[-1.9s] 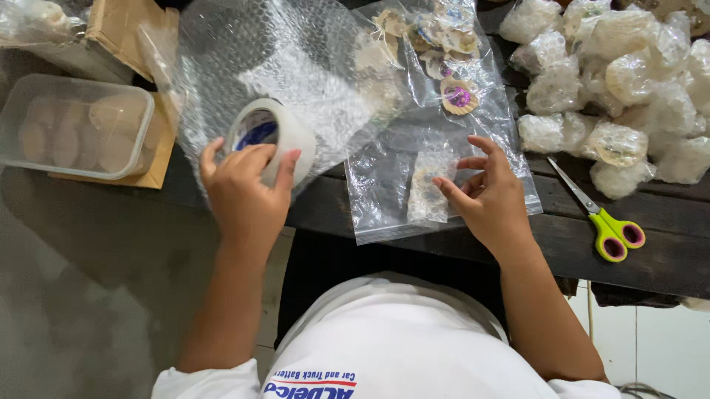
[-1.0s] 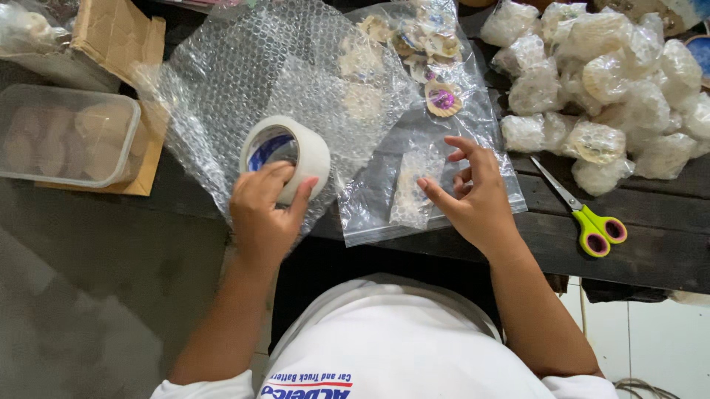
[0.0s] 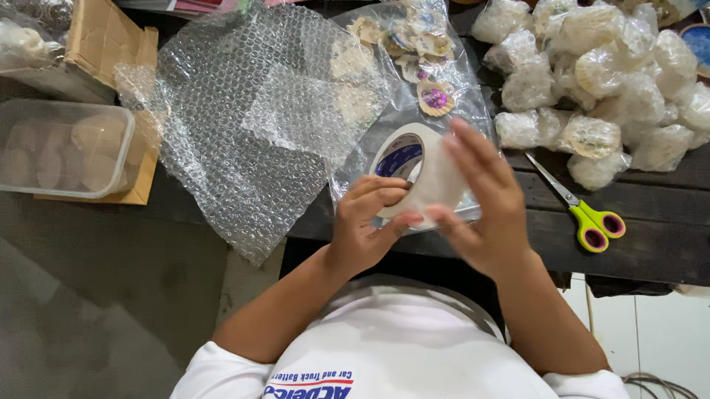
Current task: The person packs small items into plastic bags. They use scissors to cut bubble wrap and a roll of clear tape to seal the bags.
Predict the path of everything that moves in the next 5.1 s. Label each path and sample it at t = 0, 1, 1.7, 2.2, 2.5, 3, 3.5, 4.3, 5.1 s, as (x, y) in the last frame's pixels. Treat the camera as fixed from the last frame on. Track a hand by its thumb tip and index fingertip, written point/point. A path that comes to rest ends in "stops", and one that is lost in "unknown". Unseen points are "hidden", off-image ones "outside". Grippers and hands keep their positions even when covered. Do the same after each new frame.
roll of clear tape: (418, 175) (410, 257) (420, 257) (448, 191) (426, 218) (405, 280) (400, 276) (397, 272) (395, 268)
left hand: (419, 216)/(412, 202) (368, 239)/(382, 248) (431, 273)/(405, 242) (445, 288)/(425, 207) (410, 256)/(411, 230) (394, 266)/(405, 264) (389, 254)/(400, 259) (393, 245)/(403, 256) (392, 242)/(402, 252)
right hand: (426, 210)/(445, 136) (465, 257)/(430, 230) (448, 261)/(431, 244) (481, 226)/(464, 181) (495, 230)/(521, 242) (450, 267)/(432, 276) (436, 267)/(441, 283) (443, 258)/(437, 281) (443, 262)/(423, 275)

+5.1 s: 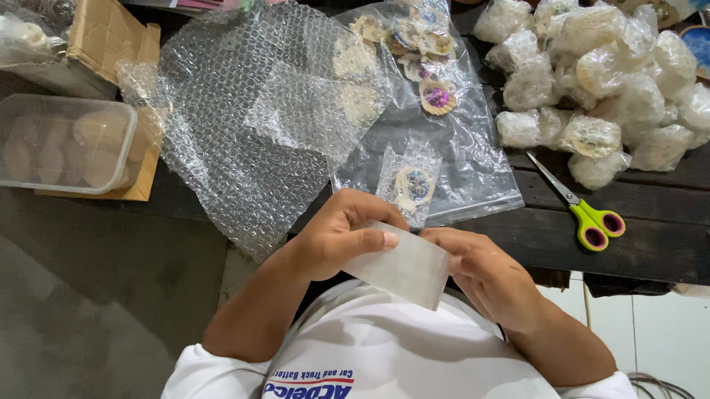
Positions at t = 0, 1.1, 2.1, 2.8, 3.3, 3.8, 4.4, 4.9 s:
left hand: (395, 237)/(405, 248) (400, 239)/(403, 248) (401, 237)/(412, 242) (400, 234)/(411, 241) (400, 233)/(413, 236) (400, 235)/(414, 239) (399, 234)/(409, 239) (400, 232)/(406, 238)
right hand: (445, 259)/(425, 271) (436, 266)/(418, 267) (438, 280)/(419, 265) (436, 283)/(415, 259) (430, 293)/(410, 260) (427, 292)/(408, 261) (425, 298)/(406, 259) (425, 291)/(419, 265)

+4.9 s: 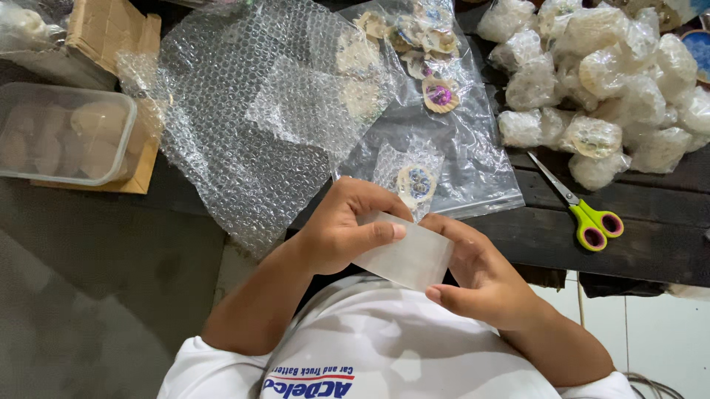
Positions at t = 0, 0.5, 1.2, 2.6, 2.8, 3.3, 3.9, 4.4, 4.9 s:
roll of clear tape: (402, 252) (401, 251) (395, 283) (397, 226) (398, 223) (400, 229) (406, 235) (414, 240) (412, 240)
left hand: (403, 228)/(407, 235) (402, 227)/(410, 232) (401, 231)/(401, 245) (374, 238)/(379, 219) (374, 236)/(381, 220) (353, 231)/(371, 227) (343, 200)/(360, 195) (355, 197)/(378, 197) (354, 197)/(379, 192)
right hand: (427, 288)/(420, 262) (431, 282)/(415, 251) (447, 303)/(427, 295) (462, 217)/(467, 222) (462, 214)/(465, 218) (523, 190)/(516, 196) (488, 239)/(509, 208) (488, 246)/(488, 227) (480, 259)/(470, 240)

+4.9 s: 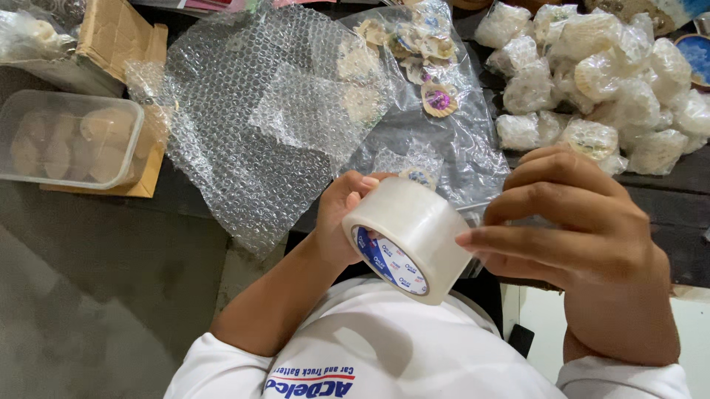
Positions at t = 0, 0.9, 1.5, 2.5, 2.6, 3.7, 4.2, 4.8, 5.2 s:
roll of clear tape: (408, 239) (408, 249) (504, 258) (499, 287) (491, 287) (483, 282) (484, 253) (452, 253) (448, 260)
blue-decorated shell in bubble wrap: (410, 170) (410, 170) (410, 170) (416, 185) (415, 184) (410, 192) (410, 173) (406, 183) (405, 170)
left hand: (353, 198)/(376, 193) (358, 203)/(380, 196) (401, 162)/(419, 151) (404, 172)/(396, 181) (400, 171)/(396, 180) (402, 196)/(394, 161) (407, 185)/(400, 148) (407, 187)/(407, 161) (403, 174)/(408, 175)
right hand: (474, 256)/(464, 238) (488, 265)/(470, 251) (605, 268)/(610, 256) (485, 222)/(494, 231) (451, 214)/(449, 211) (433, 207)/(431, 207) (490, 191)/(496, 198) (457, 215)/(463, 229) (453, 223)/(457, 234)

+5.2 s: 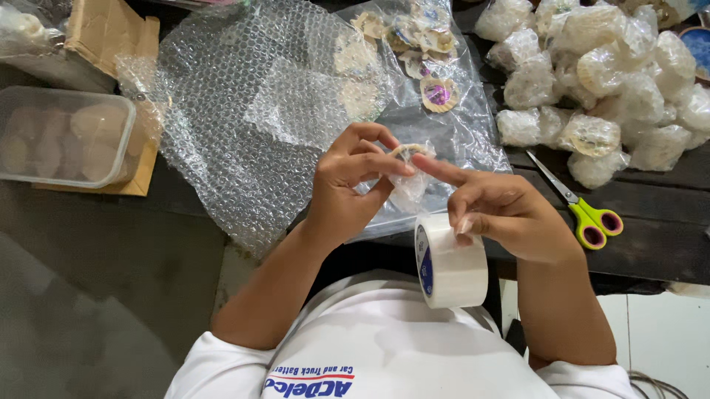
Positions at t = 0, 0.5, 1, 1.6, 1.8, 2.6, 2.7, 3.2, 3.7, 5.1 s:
roll of clear tape: (450, 260) (448, 240) (435, 219) (424, 217) (430, 214) (438, 215) (437, 217) (435, 210) (432, 208) (421, 188)
blue-decorated shell in bubble wrap: (409, 172) (416, 162) (412, 160) (409, 161) (412, 166) (407, 156) (408, 156) (401, 158) (391, 160) (385, 136)
left hand: (405, 172)/(410, 174) (407, 166)/(419, 171) (395, 161)/(406, 179) (403, 168)/(404, 182) (409, 171)/(401, 186) (393, 157)/(402, 174) (395, 159)/(399, 176) (399, 172)/(402, 187) (398, 177)/(396, 151) (374, 142)/(372, 125)
right hand: (456, 223)/(460, 234) (434, 167)/(433, 174) (422, 162)/(418, 134) (428, 159)/(427, 163) (425, 152)/(425, 157) (447, 158)/(437, 167) (444, 166)/(435, 172) (420, 137)/(418, 144) (402, 139)/(401, 137) (412, 200)/(416, 141)

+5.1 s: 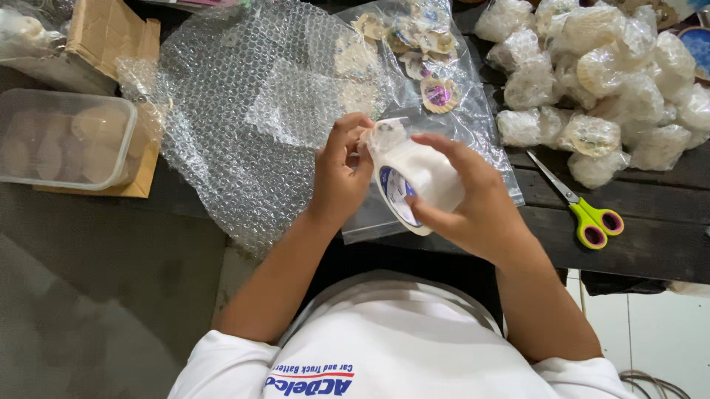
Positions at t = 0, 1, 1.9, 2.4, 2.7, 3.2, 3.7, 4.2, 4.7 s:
roll of clear tape: (419, 188) (413, 178) (407, 171) (408, 182) (402, 181) stops
blue-decorated shell in bubble wrap: (384, 136) (376, 128) (380, 119) (383, 108) (374, 87) (399, 100) (372, 86) (375, 88) (385, 95)
left hand: (373, 143)/(370, 126) (370, 134)/(374, 130) (376, 122)/(380, 117) (380, 109)/(387, 106) (368, 86)/(376, 78) (392, 98)/(404, 94) (366, 85)/(374, 78) (370, 91)/(370, 71) (380, 101)/(384, 78)
right hand: (411, 200)/(415, 141) (408, 157)/(386, 132) (388, 179)/(394, 133) (389, 184)/(392, 136) (384, 192)/(399, 124) (427, 135)/(426, 100) (424, 88)/(401, 97) (401, 127)/(400, 133) (418, 106)/(397, 73)

